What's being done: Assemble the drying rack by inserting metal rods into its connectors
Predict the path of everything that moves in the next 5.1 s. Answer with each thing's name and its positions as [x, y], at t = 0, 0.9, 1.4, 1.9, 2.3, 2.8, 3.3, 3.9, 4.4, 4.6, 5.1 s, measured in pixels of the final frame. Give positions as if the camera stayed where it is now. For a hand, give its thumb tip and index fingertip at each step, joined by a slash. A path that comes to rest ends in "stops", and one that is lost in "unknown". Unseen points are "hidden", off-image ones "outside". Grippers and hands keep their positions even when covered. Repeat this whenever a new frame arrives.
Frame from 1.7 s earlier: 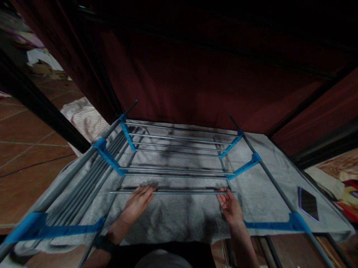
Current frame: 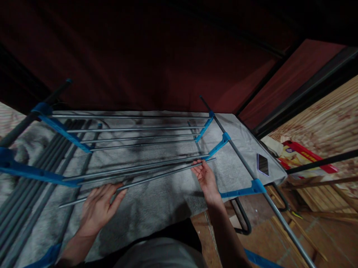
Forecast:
thin gray metal rod: [154, 178] [158, 184] [156, 187] [149, 189] [148, 184] [160, 174] [170, 149] [138, 166] [156, 183] [154, 184] [151, 180]
left hand: [124, 192]/[123, 188] [136, 192]/[134, 191] [119, 194]/[120, 196] [142, 193]/[143, 192] [130, 191]/[132, 187] [139, 189]/[138, 182] [155, 175]/[155, 168] [139, 174]/[138, 172] [137, 187]/[134, 184] [132, 185]/[131, 187] [113, 192]/[108, 188]
right hand: [202, 159]/[200, 162] [190, 174]/[191, 177] [189, 178]/[192, 178] [181, 177]/[183, 178] [196, 170]/[197, 171] [190, 163]/[187, 160] [169, 148]/[163, 140] [139, 170]/[128, 164] [157, 186]/[147, 183] [162, 185]/[152, 183] [198, 172]/[199, 165]

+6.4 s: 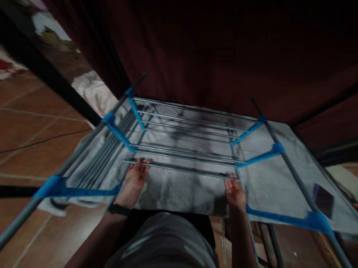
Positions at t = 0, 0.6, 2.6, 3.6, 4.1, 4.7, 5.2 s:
left hand: [142, 160]/[139, 161] [137, 159]/[134, 161] [128, 161]/[126, 161] [157, 165]/[153, 164] [160, 167]/[154, 169] [160, 168]/[160, 166] [166, 169]/[164, 170]

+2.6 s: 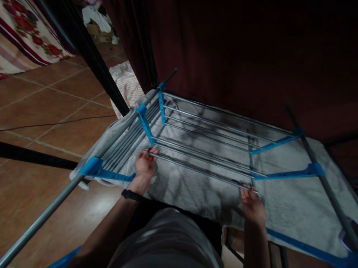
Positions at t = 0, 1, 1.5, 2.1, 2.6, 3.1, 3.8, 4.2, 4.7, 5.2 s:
thin gray metal rod: [194, 169] [197, 170] [197, 169] [198, 170] [196, 170] [192, 172] [189, 170] [192, 171] [197, 170] [205, 172]
left hand: [148, 151]/[147, 151] [173, 160]/[170, 159] [176, 163]/[171, 163] [176, 164]/[176, 162] [181, 166]/[179, 166] [192, 179]/[197, 176] [190, 177]/[198, 173] [183, 173]/[192, 171] [187, 173]/[189, 170] [189, 173]/[188, 168]

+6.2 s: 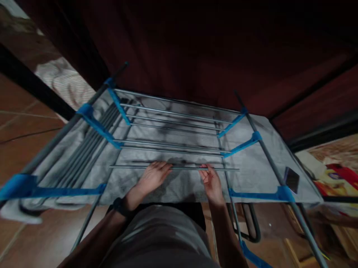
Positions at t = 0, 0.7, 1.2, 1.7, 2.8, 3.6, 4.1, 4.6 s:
thin gray metal rod: [176, 168] [184, 168] [182, 167] [175, 167] [176, 158] [199, 140] [169, 155] [174, 158]
left hand: [169, 171]/[171, 167] [162, 171]/[170, 166] [163, 171]/[171, 166] [164, 171]/[170, 167] [163, 175]/[175, 169] [174, 168]/[176, 156] [141, 161]/[148, 156] [143, 158]/[144, 156]
right hand: [208, 166]/[209, 167] [205, 167]/[206, 170] [203, 168]/[205, 169] [192, 169]/[194, 168] [196, 164]/[192, 160] [192, 143]/[194, 142] [187, 152]/[189, 149] [204, 161]/[207, 160]

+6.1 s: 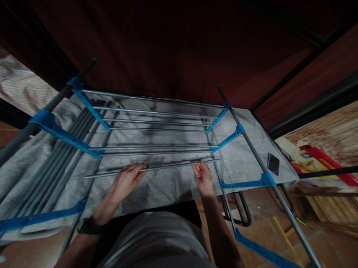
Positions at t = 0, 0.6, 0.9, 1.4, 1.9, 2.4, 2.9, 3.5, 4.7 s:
thin gray metal rod: [163, 167] [163, 169] [162, 169] [162, 170] [162, 170] [162, 170] [156, 170] [160, 165] [166, 165]
left hand: [145, 171]/[146, 170] [146, 174]/[153, 172] [144, 176]/[153, 172] [148, 176]/[156, 169] [147, 176]/[156, 169] [146, 176]/[155, 169] [142, 175]/[147, 170] [143, 172]/[144, 169] [141, 171]/[143, 168]
right hand: [201, 160]/[203, 165] [201, 163]/[202, 167] [201, 164]/[201, 165] [201, 164]/[202, 166] [201, 165]/[200, 166] [200, 167]/[201, 167] [200, 163]/[202, 164] [205, 159]/[207, 161] [215, 159]/[214, 160]

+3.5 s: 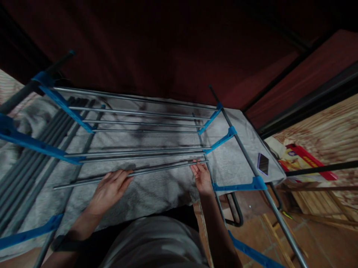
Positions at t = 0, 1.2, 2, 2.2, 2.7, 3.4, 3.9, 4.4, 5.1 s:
thin gray metal rod: [149, 170] [156, 170] [158, 172] [158, 173] [164, 169] [162, 171] [157, 173] [152, 172] [153, 173]
left hand: [130, 179]/[133, 174] [129, 177]/[131, 174] [138, 178]/[142, 175] [139, 179]/[144, 175] [127, 177]/[135, 171] [102, 178]/[96, 174] [126, 177]/[124, 174] [122, 175]/[119, 175] [125, 178]/[122, 174]
right hand: [197, 162]/[200, 164] [207, 161]/[207, 162] [196, 167]/[196, 166] [190, 169]/[192, 167] [189, 168]/[191, 168] [190, 167]/[192, 169] [183, 168]/[184, 172] [195, 166]/[195, 166] [191, 168]/[194, 168]

